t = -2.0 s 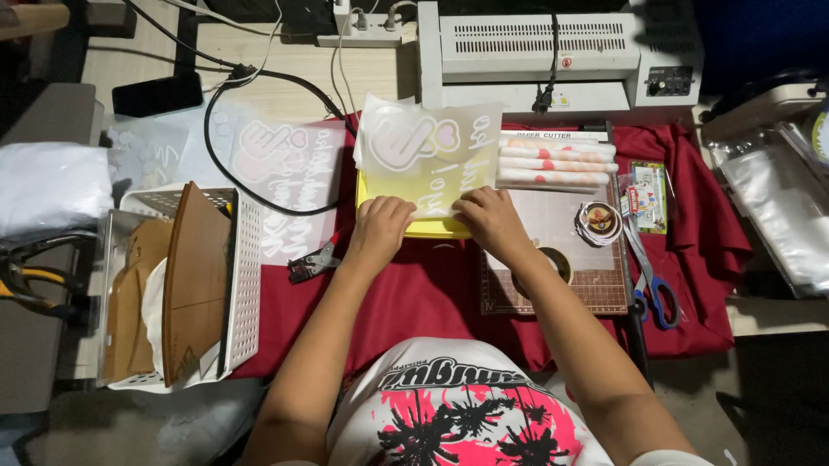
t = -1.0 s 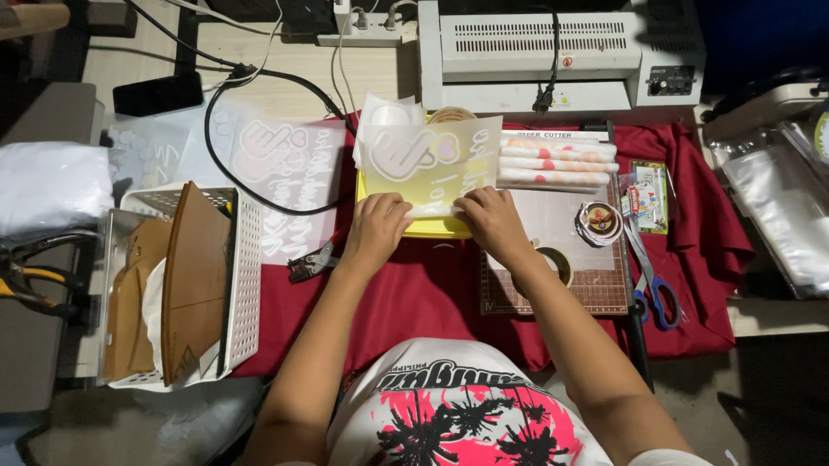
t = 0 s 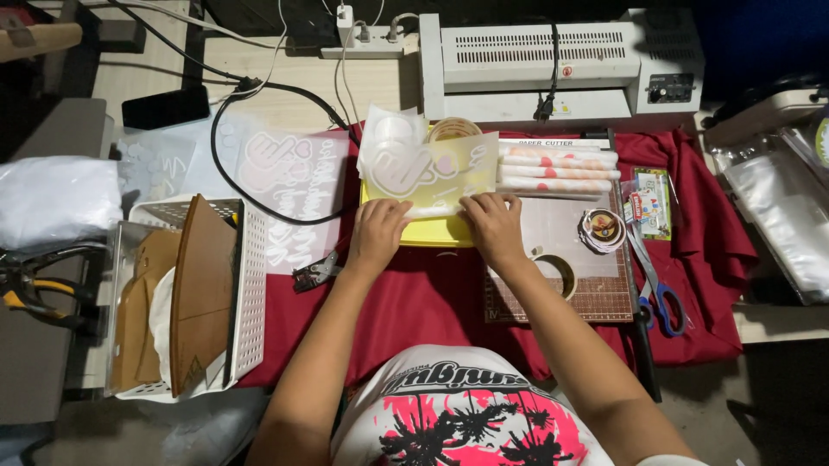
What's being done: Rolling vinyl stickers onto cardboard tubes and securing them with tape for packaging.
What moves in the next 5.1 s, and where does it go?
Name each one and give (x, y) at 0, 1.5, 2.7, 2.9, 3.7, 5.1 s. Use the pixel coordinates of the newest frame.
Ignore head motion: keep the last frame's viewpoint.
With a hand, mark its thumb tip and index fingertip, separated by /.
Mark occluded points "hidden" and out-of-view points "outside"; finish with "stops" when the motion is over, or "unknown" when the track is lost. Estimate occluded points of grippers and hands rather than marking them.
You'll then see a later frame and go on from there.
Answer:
translucent printed vinyl sticker sheet: (430, 177) (431, 199) (429, 197) (429, 203) (432, 219) (437, 226)
left hand: (409, 221)/(409, 204) (410, 232)/(406, 220) (415, 223)/(415, 212) (422, 227)/(424, 206) (428, 236)/(431, 206) (443, 240)/(422, 228)
right hand: (462, 213)/(464, 200) (465, 237)/(463, 225) (471, 226)/(467, 210) (470, 218)/(467, 208) (465, 220)/(474, 207) (473, 216)/(478, 199)

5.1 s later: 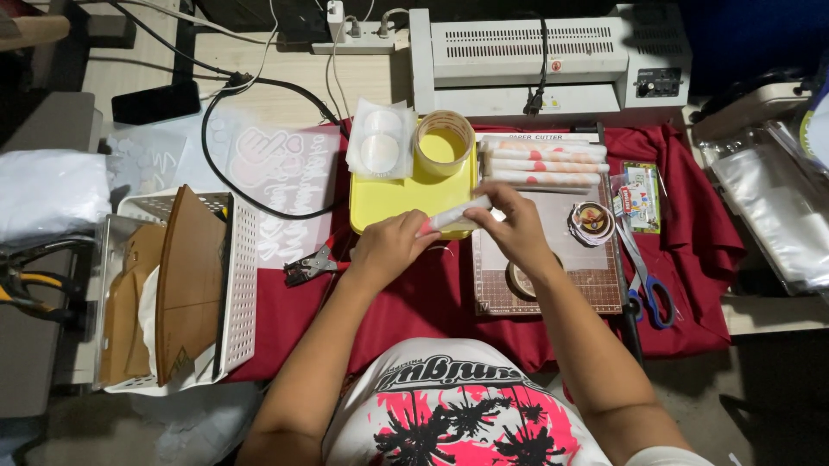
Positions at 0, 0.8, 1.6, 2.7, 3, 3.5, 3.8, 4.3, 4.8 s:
translucent printed vinyl sticker sheet: (433, 223) (439, 229) (439, 231) (367, 188) (355, 186) stops
left hand: (438, 237)/(418, 226) (440, 239)/(428, 235) (441, 247)/(431, 251) (339, 170)/(359, 170) (308, 156)/(338, 156) (320, 154)/(349, 161) (318, 151)/(348, 158) (315, 152)/(345, 158) (324, 152)/(348, 159)
right hand: (469, 213)/(473, 196) (473, 232)/(472, 212) (477, 222)/(475, 222) (443, 215)/(433, 217) (411, 263)/(402, 235) (410, 267)/(406, 236) (402, 276)/(407, 256) (397, 284)/(395, 244) (411, 264)/(414, 249)

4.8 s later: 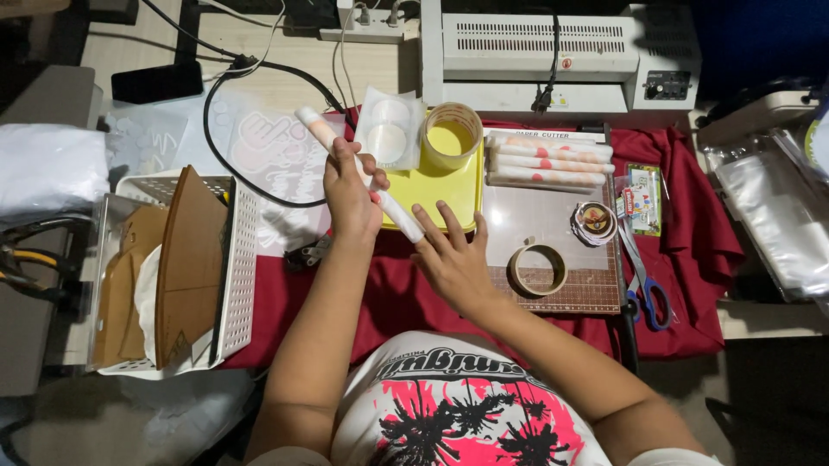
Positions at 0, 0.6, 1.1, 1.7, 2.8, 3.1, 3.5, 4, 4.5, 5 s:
translucent printed vinyl sticker sheet: (361, 175) (362, 172) (361, 176) (368, 188) (371, 172) (364, 176) (360, 171) (375, 177) (403, 182) (456, 213)
left hand: (334, 139)/(357, 148) (327, 145)/(360, 154) (322, 150)/(358, 169) (377, 186)/(392, 177) (344, 148)/(371, 146) (338, 141)/(356, 145) (335, 142)/(354, 140) (356, 149)/(374, 155) (411, 171)/(418, 175) (408, 217)/(438, 209)
right hand: (416, 257)/(421, 242) (413, 284)/(397, 241) (456, 230)/(412, 227) (455, 222)/(448, 223) (455, 235)/(415, 230) (422, 261)/(424, 240) (425, 256)/(426, 230) (462, 239)/(432, 234) (473, 219)/(463, 224) (540, 187)/(536, 190)

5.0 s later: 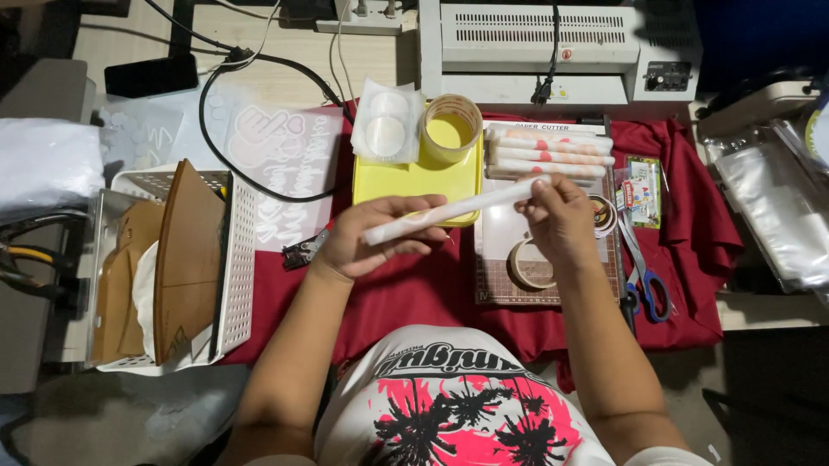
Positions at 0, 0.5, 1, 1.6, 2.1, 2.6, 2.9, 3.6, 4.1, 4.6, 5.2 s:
translucent printed vinyl sticker sheet: (453, 210) (479, 195) (473, 202) (453, 176) (392, 198) (394, 193) (394, 186) (368, 194) (350, 188) (397, 188) (441, 215)
left hand: (404, 214)/(434, 206) (389, 184)/(420, 194) (437, 243)/(441, 219) (383, 194)/(369, 186) (343, 160)/(351, 152) (339, 150)/(346, 134) (327, 147)/(351, 143) (306, 135)/(330, 144) (263, 140)/(289, 148) (385, 165)/(400, 178) (345, 161)/(396, 148)
right hand: (538, 183)/(534, 186) (552, 174)/(557, 167) (548, 177)/(540, 179) (520, 199)/(518, 193) (448, 257)/(451, 244) (458, 250)/(457, 244) (469, 233)/(463, 229) (442, 273)/(433, 253) (479, 256)/(469, 242) (430, 239)/(431, 216) (472, 222)/(463, 202)

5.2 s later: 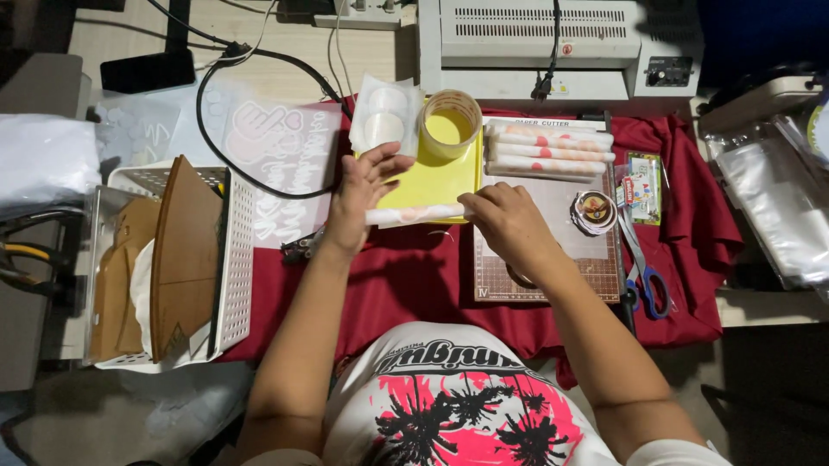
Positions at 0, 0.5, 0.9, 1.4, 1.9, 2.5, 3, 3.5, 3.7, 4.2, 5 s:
translucent printed vinyl sticker sheet: (440, 212) (444, 219) (448, 219) (404, 185) (358, 170) (366, 172) (372, 178) (380, 176) (381, 174) (397, 185) (418, 170)
left hand: (343, 158)/(395, 144) (352, 149)/(401, 155) (335, 143)/(387, 151) (415, 185)/(419, 168) (317, 136)/(330, 145) (333, 135)/(349, 139) (352, 138)/(358, 146) (373, 139)/(380, 147) (372, 136)/(381, 142) (381, 136)/(388, 148) (396, 141)/(416, 148)
right hand: (471, 219)/(463, 199) (469, 221)/(472, 214) (468, 224)/(472, 214) (424, 214)/(426, 181) (451, 229)/(449, 211) (426, 247)/(429, 227) (436, 249)/(438, 228) (426, 283)/(416, 258) (433, 280)/(424, 255) (454, 258)/(453, 252) (492, 213)/(481, 207)

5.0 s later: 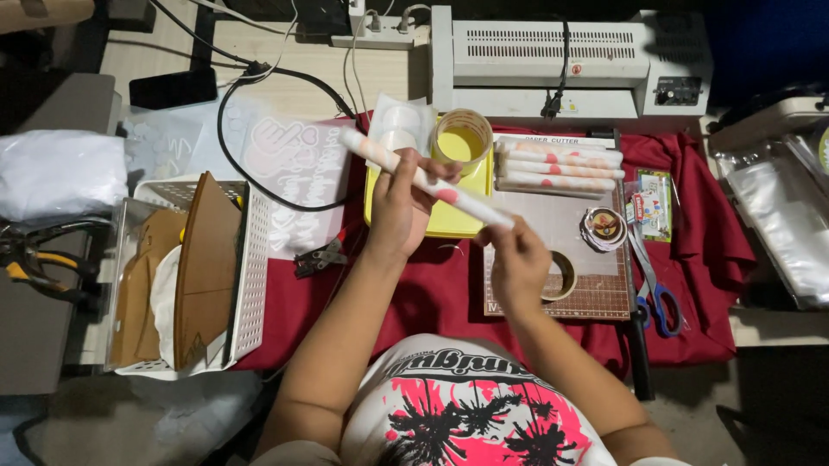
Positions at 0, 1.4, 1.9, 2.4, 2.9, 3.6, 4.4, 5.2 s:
translucent printed vinyl sticker sheet: (427, 181) (478, 221) (475, 227) (478, 215) (487, 220) (525, 199) (523, 203) (517, 203)
beige masking tape roll: (548, 274) (548, 274) (548, 274) (548, 274) (546, 261) (541, 261) (533, 255) (529, 256)
left hand: (406, 153)/(425, 161) (490, 220)/(491, 231) (480, 220)/(499, 226) (473, 225)/(480, 230) (487, 227)/(494, 229) (521, 226)/(535, 218) (541, 245)/(533, 221) (530, 245)/(531, 213)
right hand: (499, 224)/(489, 218) (533, 160)/(516, 164) (516, 172)/(521, 187) (675, 102)/(652, 116) (550, 228)/(560, 230) (556, 224)/(543, 226) (551, 215)/(543, 225) (533, 216)/(539, 214)

